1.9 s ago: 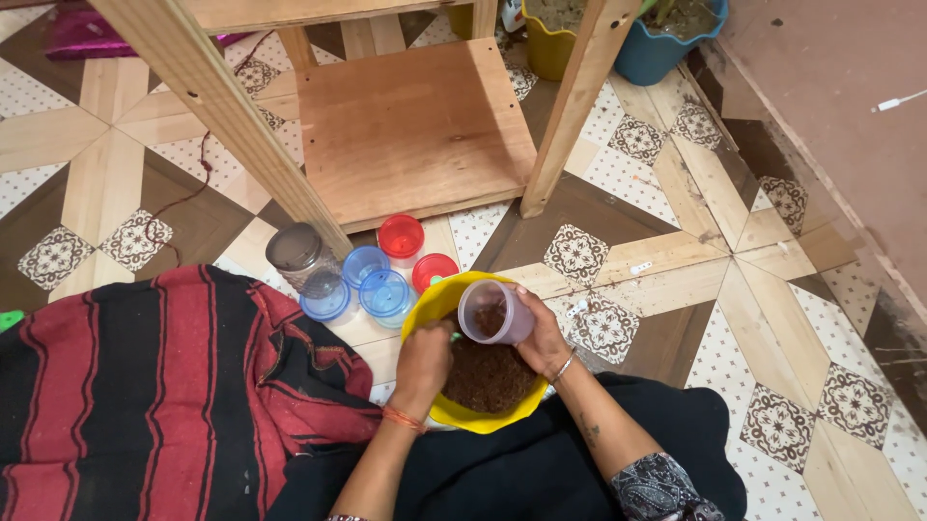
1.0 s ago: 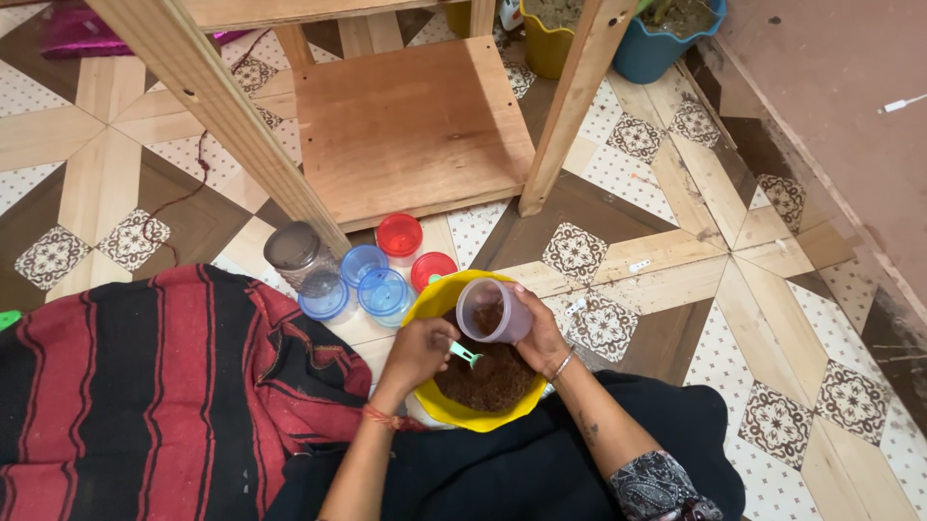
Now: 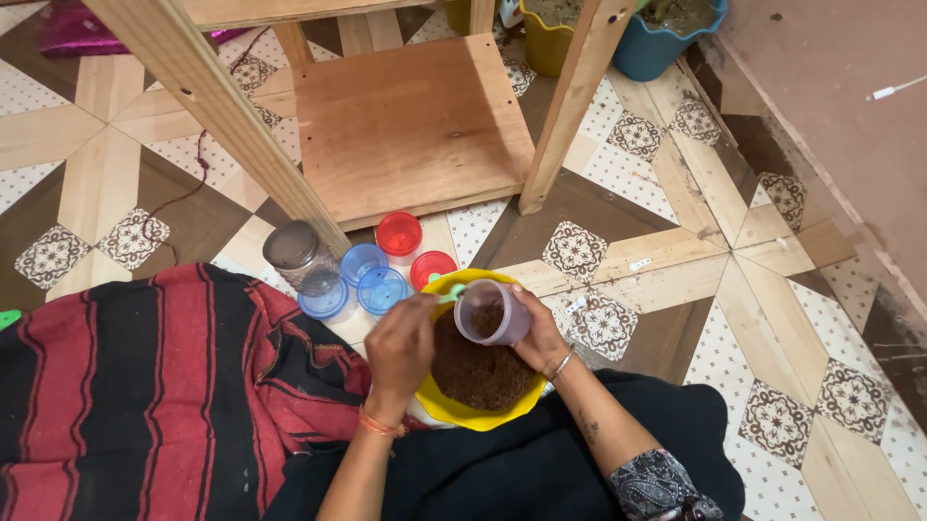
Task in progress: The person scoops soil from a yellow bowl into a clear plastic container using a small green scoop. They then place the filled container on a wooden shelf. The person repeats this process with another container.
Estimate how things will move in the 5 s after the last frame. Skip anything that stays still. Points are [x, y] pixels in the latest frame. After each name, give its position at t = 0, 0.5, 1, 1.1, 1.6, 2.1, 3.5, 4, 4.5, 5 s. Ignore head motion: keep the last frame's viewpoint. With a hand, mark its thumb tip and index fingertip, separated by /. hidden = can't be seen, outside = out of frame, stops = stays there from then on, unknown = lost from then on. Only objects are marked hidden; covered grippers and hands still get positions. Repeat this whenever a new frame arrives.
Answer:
clear plastic container: [490, 313] [490, 311] [491, 312] [491, 312] [492, 311] [489, 315] [520, 294] stops
small green scoop: [450, 294] [454, 340] [473, 359] [474, 358] [443, 340] [468, 309] [469, 350] [506, 358] [516, 358] [504, 356]
left hand: [424, 311]/[432, 297] [438, 352]/[449, 341] [457, 354]/[468, 345] [460, 361]/[466, 349] [422, 328]/[434, 325] [434, 322]/[448, 309] [458, 355]/[465, 354] [489, 369]/[494, 366] [504, 376]/[512, 366] [478, 359]/[493, 358]
right hand: [515, 285]/[486, 286] [519, 284]/[486, 285] [518, 285]/[487, 287] [519, 284]/[488, 287] [519, 283]/[488, 286] [515, 288]/[489, 287] [559, 276]/[517, 271] stops

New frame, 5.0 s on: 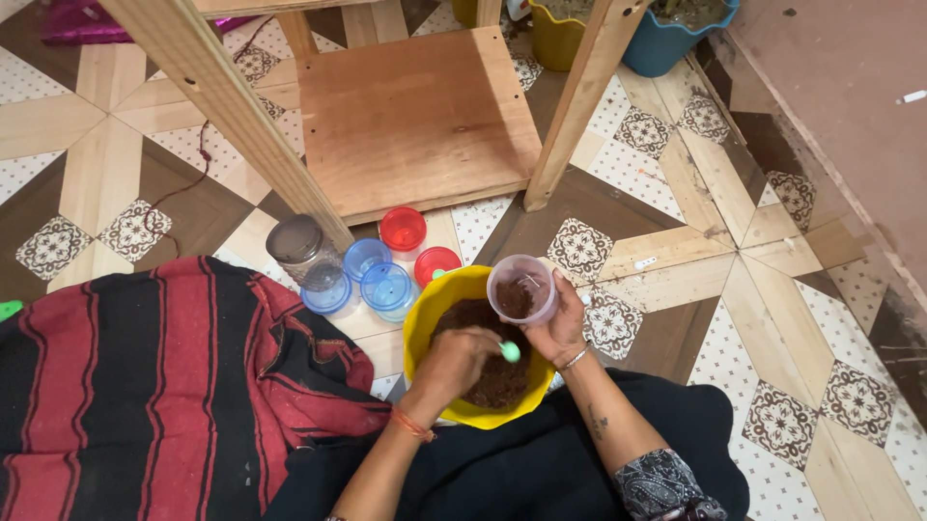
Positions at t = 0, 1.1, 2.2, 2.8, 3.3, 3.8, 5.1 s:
clear plastic container: [521, 289] [519, 293] [510, 298] [494, 307] stops
small green scoop: [507, 350] [509, 365] [459, 333] [466, 346] [464, 355] [462, 347] [460, 316]
left hand: [481, 353]/[496, 352] [485, 365]/[501, 365] [443, 337]/[452, 326] [447, 349]/[461, 344] [459, 346]/[465, 342] [445, 352]/[463, 342] [439, 316]/[457, 306]
right hand: [562, 272]/[521, 265] [558, 272]/[516, 268] [544, 275]/[514, 267] [523, 282]/[500, 279] [519, 282]/[495, 280] stops

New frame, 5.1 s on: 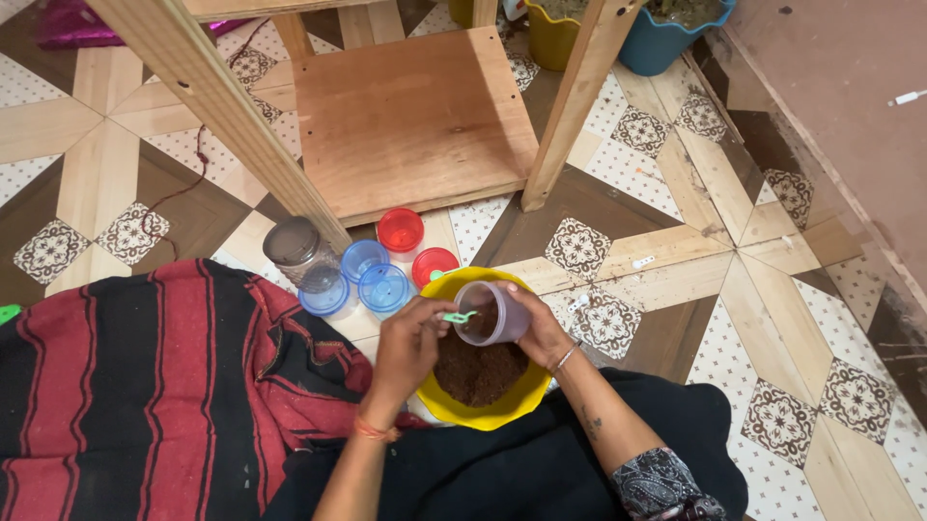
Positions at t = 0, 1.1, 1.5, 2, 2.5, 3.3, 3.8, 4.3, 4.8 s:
small green scoop: [458, 317] [456, 347] [474, 368] [473, 377] [448, 336] [459, 348] [466, 355] [463, 355] [440, 337]
left hand: [436, 316]/[455, 307] [436, 353]/[451, 345] [458, 370]/[477, 361] [456, 374]/[469, 369] [434, 325]/[444, 326] [441, 331]/[455, 324] [451, 362]/[471, 353] [449, 359]/[466, 350] [434, 331]/[445, 327]

